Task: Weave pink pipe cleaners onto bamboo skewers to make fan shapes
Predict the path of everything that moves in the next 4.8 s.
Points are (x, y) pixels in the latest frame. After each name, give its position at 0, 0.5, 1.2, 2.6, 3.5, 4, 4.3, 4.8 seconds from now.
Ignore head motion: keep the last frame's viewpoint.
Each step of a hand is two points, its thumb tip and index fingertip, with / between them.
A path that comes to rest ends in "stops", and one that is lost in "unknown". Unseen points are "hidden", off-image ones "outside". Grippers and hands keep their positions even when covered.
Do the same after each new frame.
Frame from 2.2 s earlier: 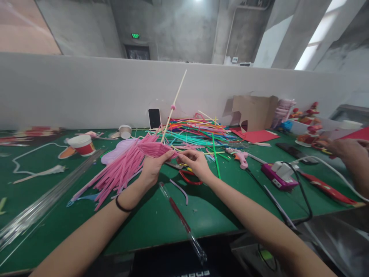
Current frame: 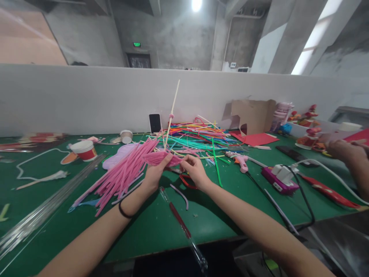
pink woven fan on bamboo skewer: (162, 158) (164, 158) (172, 154) (177, 161) (178, 156) (178, 157) (177, 156) (170, 155)
left hand: (172, 155)/(170, 156) (170, 154)/(173, 159) (158, 149)/(172, 156) (178, 159)/(175, 160) (181, 160)/(179, 159) (179, 161)/(177, 160) (177, 159)/(176, 158) (166, 158)/(163, 152)
right hand: (180, 162)/(182, 165) (181, 161)/(183, 164) (183, 155)/(184, 162) (181, 157)/(183, 160) (183, 154)/(183, 156) (181, 155)/(181, 157) (182, 155)/(182, 156) (198, 145)/(191, 150)

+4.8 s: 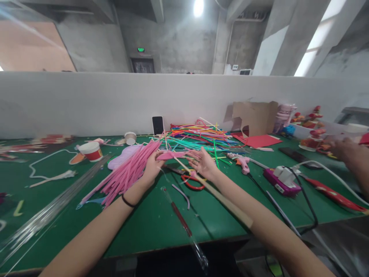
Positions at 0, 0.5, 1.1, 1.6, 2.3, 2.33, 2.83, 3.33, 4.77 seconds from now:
pink woven fan on bamboo skewer: (172, 155) (177, 158) (176, 157) (174, 155) (145, 144) (144, 143) (179, 164) (171, 183) (157, 192)
left hand: (168, 158)/(166, 153) (172, 160)/(169, 158) (177, 162)/(176, 162) (174, 159)/(172, 161) (144, 149)/(146, 144) (146, 149)/(147, 144) (167, 163)/(177, 160) unknown
right hand: (199, 146)/(192, 151) (192, 151)/(193, 154) (183, 158)/(183, 150) (190, 150)/(190, 152) (191, 155)/(191, 151) (190, 155)/(190, 151) (194, 149)/(191, 150) (183, 161)/(181, 159) (184, 157)/(186, 176)

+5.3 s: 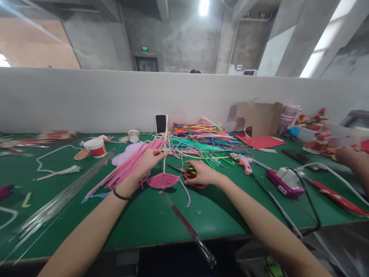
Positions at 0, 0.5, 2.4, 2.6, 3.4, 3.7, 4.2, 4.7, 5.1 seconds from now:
pink woven fan on bamboo skewer: (163, 185) (165, 183) (179, 192) (179, 192) (179, 192) (179, 192) (178, 178) (183, 186) (180, 187)
red and yellow scissors: (190, 174) (198, 158) (211, 164) stops
single pink pipe cleaner: hidden hidden (157, 186) (168, 172) (167, 174) (171, 178) (178, 166) (179, 171) (174, 176)
right hand: (185, 185)/(184, 164) (197, 164)/(199, 156) (186, 174)/(188, 174) (190, 170)/(192, 172) (190, 176)/(194, 175) (191, 183)/(195, 182) (197, 158)/(199, 160) (195, 158)/(198, 160) (185, 168)/(188, 168)

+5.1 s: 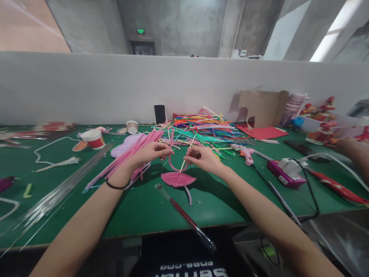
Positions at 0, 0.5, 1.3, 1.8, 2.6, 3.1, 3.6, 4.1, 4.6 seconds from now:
pink woven fan on bamboo skewer: (178, 178) (182, 183) (180, 176) (169, 184) (169, 187) (166, 187) (166, 187) stops
single pink pipe cleaner: (174, 167) (176, 170) (177, 158) (173, 165) (167, 170) stops
left hand: (174, 152)/(173, 156) (180, 157)/(176, 162) (174, 144)/(173, 152) (176, 144)/(174, 151) (168, 166)/(164, 166) (168, 168)/(166, 168) (170, 171)/(168, 171) (173, 166)/(169, 167) (173, 167)/(169, 168)
right hand: (184, 159)/(188, 159) (185, 152)/(187, 155) (192, 147)/(192, 148) (182, 158)/(182, 163) (179, 179)/(179, 180) (183, 191)/(176, 186) (183, 192)/(176, 187) (184, 189)/(176, 184) (188, 198)/(178, 185)

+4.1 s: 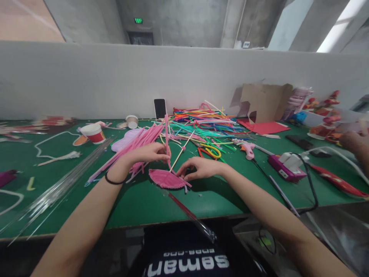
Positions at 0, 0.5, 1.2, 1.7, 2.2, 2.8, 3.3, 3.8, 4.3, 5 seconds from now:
pink woven fan on bamboo skewer: (168, 178) (170, 180) (167, 177) (168, 180) (162, 189) (181, 167) (178, 167) (178, 168) (178, 171) (175, 173)
single pink pipe cleaner: (170, 165) (169, 165) (165, 161) (166, 162) (164, 165) (175, 154) (175, 158) (175, 159) (174, 162) (168, 163)
left hand: (173, 160)/(170, 162) (173, 162)/(169, 162) (170, 157)/(167, 160) (171, 157)/(166, 161) (171, 156)/(166, 161) (177, 150)/(176, 153) (175, 152)/(175, 153) (176, 157)/(174, 160) (178, 167)/(178, 164) (176, 168)/(175, 161)
right hand: (185, 182)/(177, 178) (189, 191)/(179, 179) (187, 179)/(183, 177) (184, 153)/(187, 150) (181, 156)/(182, 155) (190, 150)/(193, 151) (194, 169)/(191, 165) (195, 171)/(187, 163) (195, 172)/(189, 171) (189, 171)/(185, 169)

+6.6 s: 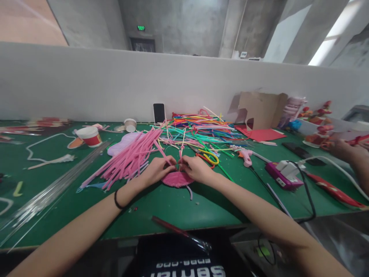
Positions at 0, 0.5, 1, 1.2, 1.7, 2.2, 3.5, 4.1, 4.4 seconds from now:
pink woven fan on bamboo skewer: (178, 178) (178, 176) (178, 172) (177, 173) (178, 173) (176, 175) (179, 171) (178, 174) (176, 170)
single pink pipe cleaner: (172, 165) (173, 163) (172, 160) (176, 157) (177, 156) (177, 158) (182, 159) (184, 157) (182, 159)
left hand: (177, 167)/(177, 167) (178, 168)/(175, 166) (178, 164)/(176, 165) (176, 164)/(175, 165) (175, 165)/(176, 157) (175, 165)/(173, 149) (172, 161)/(171, 163) (176, 166)/(177, 166) (173, 162)/(171, 163)
right hand: (182, 166)/(180, 167) (182, 161)/(179, 161) (181, 158)/(178, 157) (180, 161)/(177, 158) (179, 160)/(176, 157) (180, 164)/(173, 163) (185, 155)/(185, 155) (181, 161)/(182, 161) (185, 158)/(186, 158)

